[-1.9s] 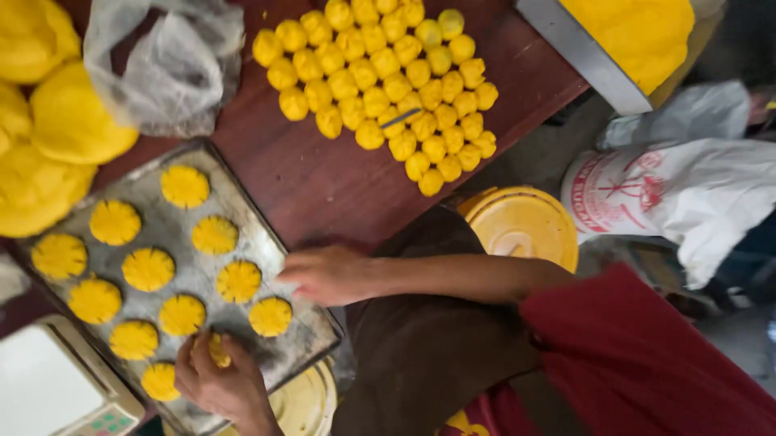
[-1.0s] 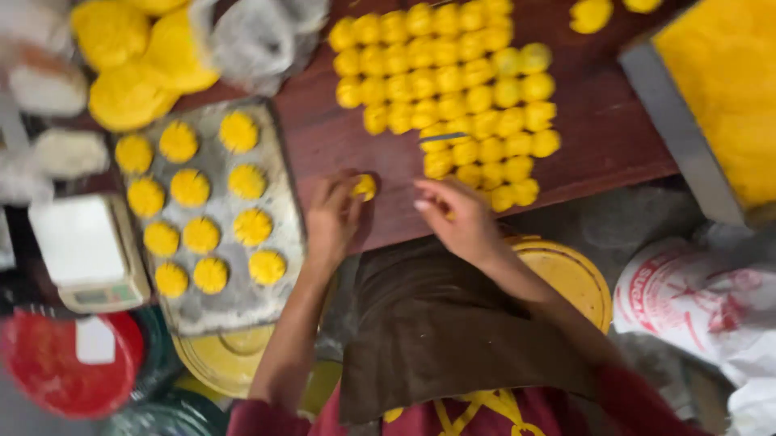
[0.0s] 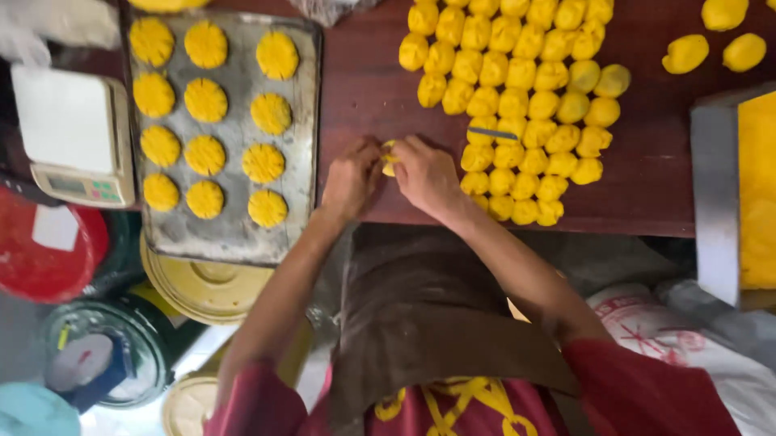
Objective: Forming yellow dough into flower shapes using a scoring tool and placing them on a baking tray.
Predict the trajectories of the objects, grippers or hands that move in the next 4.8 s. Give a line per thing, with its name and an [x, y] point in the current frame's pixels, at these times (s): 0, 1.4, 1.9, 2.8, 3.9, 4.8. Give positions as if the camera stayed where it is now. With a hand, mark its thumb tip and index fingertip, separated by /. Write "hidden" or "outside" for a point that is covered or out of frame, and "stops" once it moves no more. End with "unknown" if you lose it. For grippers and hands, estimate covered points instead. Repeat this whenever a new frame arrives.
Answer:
yellow dough piece: [389, 157] [391, 174] [392, 177] hidden [412, 161] [430, 168]
left hand: [382, 166]/[385, 155] [381, 175]/[384, 166] [384, 177]/[386, 166] [353, 204]/[354, 193] [409, 208]/[413, 176] [429, 175]/[419, 144]
right hand: [397, 169]/[395, 154] [403, 176]/[402, 166] [402, 179]/[402, 168] [340, 144]/[349, 94] [472, 180]/[479, 161] [445, 177]/[445, 156]

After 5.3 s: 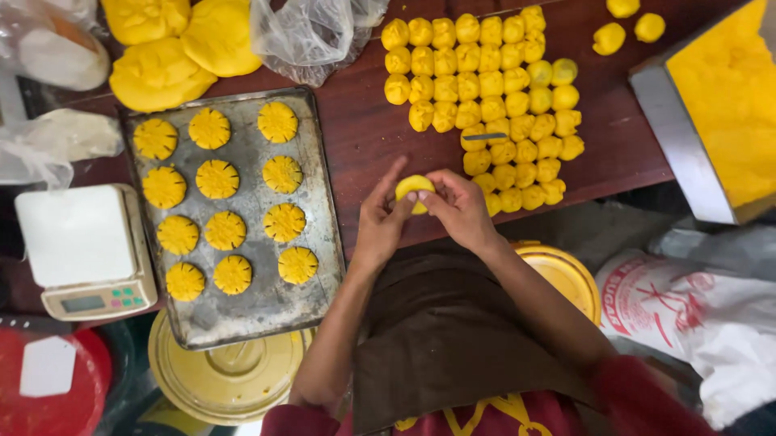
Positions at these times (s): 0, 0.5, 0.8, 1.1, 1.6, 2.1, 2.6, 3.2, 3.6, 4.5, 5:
yellow dough piece: [415, 193] [397, 182] [404, 169] [399, 174] [405, 170] [405, 172] [400, 177] [411, 181] [400, 184] [397, 192] [394, 193]
thin metal scoring blade: [484, 136] [464, 142] [457, 149] [448, 159] [432, 174] [428, 172] [459, 184] [441, 179] [443, 181] [422, 190] [440, 187]
left hand: [410, 193]/[405, 164] [394, 179]/[390, 166] [405, 168]/[401, 157] [403, 177]/[393, 153] [415, 175]/[402, 145] [414, 177]/[405, 150] [410, 184]/[404, 150] [423, 190]/[409, 148] [409, 187]/[406, 150] [407, 197]/[407, 162] [402, 197]/[406, 160]
right hand: [424, 194]/[422, 184] [486, 144]/[484, 131] [499, 139]/[496, 135] [442, 179]/[441, 169] [440, 175]/[440, 169] [447, 172]/[441, 173] [463, 186]/[462, 184] [463, 183]/[457, 181] [457, 186]/[450, 184] [439, 187]/[434, 187] [447, 191]/[441, 191]

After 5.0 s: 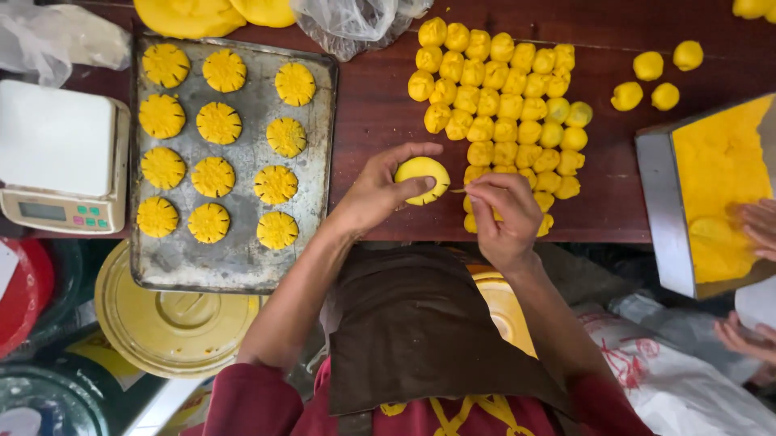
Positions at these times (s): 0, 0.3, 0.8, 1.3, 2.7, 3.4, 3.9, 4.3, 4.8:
yellow dough piece: [422, 180] [418, 179] [414, 177] [425, 184] [424, 192] [424, 188] [422, 187] [423, 196] [429, 196]
thin metal scoring blade: [458, 190] [449, 182] [455, 180] [447, 192] [456, 191] [454, 191] [473, 189] [443, 195] [454, 196]
left hand: [430, 186]/[442, 152] [432, 182]/[435, 148] [426, 181]/[428, 146] [433, 189]/[443, 156] [431, 194]/[442, 167] [431, 190]/[445, 166] [425, 189]/[433, 169] [428, 193]/[441, 163] [436, 195]/[440, 177]
right hand: [476, 191]/[472, 189] [465, 184]/[460, 180] [471, 185]/[466, 181] [467, 192]/[461, 188] [470, 193]/[466, 191] [474, 197]/[470, 192] [486, 193]/[484, 190] [461, 195]/[457, 193] [473, 199]/[472, 195]

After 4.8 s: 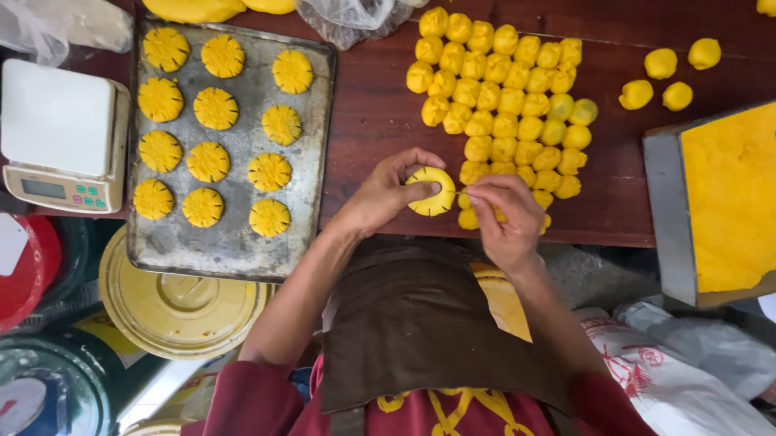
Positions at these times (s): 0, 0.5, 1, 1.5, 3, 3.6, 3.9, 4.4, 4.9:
yellow dough piece: [430, 190] [423, 190] [422, 189] [415, 188] [441, 175] [510, 266] [606, 348] [578, 344] [593, 331]
thin metal scoring blade: [456, 191] [460, 188] [447, 191] [469, 179] hidden [401, 190] stops
left hand: [438, 189]/[442, 171] [431, 189]/[436, 163] [428, 187]/[442, 164] [420, 189]/[432, 158] [432, 174]/[437, 168] [547, 251]/[563, 234] [540, 297]/[600, 293] [579, 270]/[590, 262] [519, 278]/[575, 255]
right hand: [476, 194]/[474, 190] [478, 194]/[473, 190] [465, 190]/[462, 186] [482, 181]/[479, 175] [442, 187]/[444, 174] [513, 284]/[522, 278] [611, 363]/[617, 358] [583, 357]/[587, 350] [597, 345]/[599, 338]

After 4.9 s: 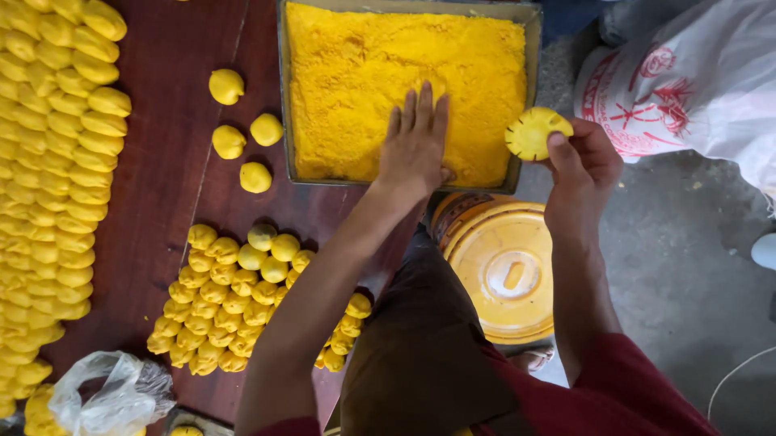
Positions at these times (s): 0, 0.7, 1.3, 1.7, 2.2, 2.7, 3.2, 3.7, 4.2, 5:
yellow dough piece: [537, 133] [544, 140] [508, 130] [528, 68] [412, 95] [409, 97] [418, 104] [381, 126] [302, 289] [346, 414]
left hand: [448, 175]/[444, 96] [491, 155]/[509, 98] [409, 141]/[412, 109] [389, 113]/[385, 103] [335, 125]/[331, 110] [334, 155]/[323, 137] [336, 159]/[331, 140] [324, 167]/[331, 146] [281, 353]/[281, 339] outside
right hand: [558, 138]/[554, 128] [570, 144]/[567, 135] [531, 136]/[528, 123] [523, 99]/[535, 82] [405, 146]/[407, 100] [394, 146]/[392, 106] [432, 91]/[418, 89] [366, 135]/[355, 124] [273, 341]/[267, 331] outside

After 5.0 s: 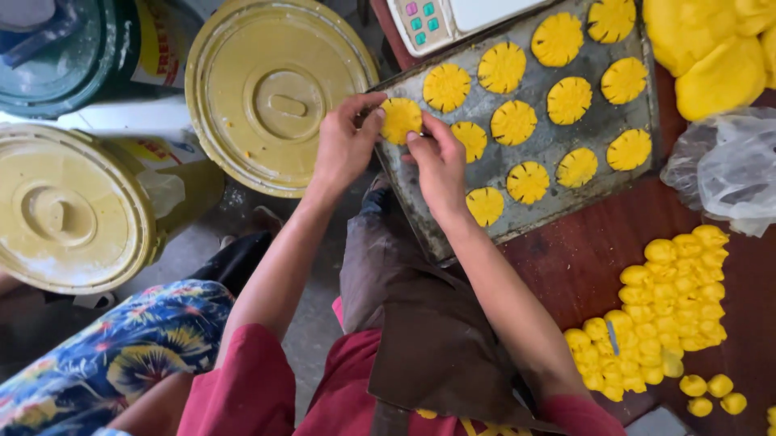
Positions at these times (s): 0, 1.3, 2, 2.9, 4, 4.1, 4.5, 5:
yellow dough flower: [468, 140] [486, 137] [463, 136] [463, 136] [463, 136] [463, 136] [463, 136] hidden
yellow dough flower: [527, 182] [527, 182] [527, 182] [567, 199] [550, 178] [550, 178] [550, 178] hidden
yellow dough flower: [569, 99] [569, 99] [569, 99] [569, 99] [600, 93] [602, 92] stops
yellow dough flower: [513, 122] [513, 122] [513, 122] [513, 122] [513, 122] [513, 122] [513, 122] [540, 110]
left hand: [379, 113]/[382, 98] [487, 144]/[501, 117] [506, 227]/[520, 198] [593, 196]/[608, 176] [595, 94]/[605, 70] [604, 99]/[610, 73] [562, 58]/[580, 40] [546, 110]/[554, 87]
right hand: [412, 136]/[416, 113] [524, 161]/[530, 141] [527, 222]/[536, 213] [596, 208]/[607, 204] [600, 101]/[623, 93] [596, 99]/[614, 94] [617, 112]/[629, 105] [551, 119]/[568, 115]

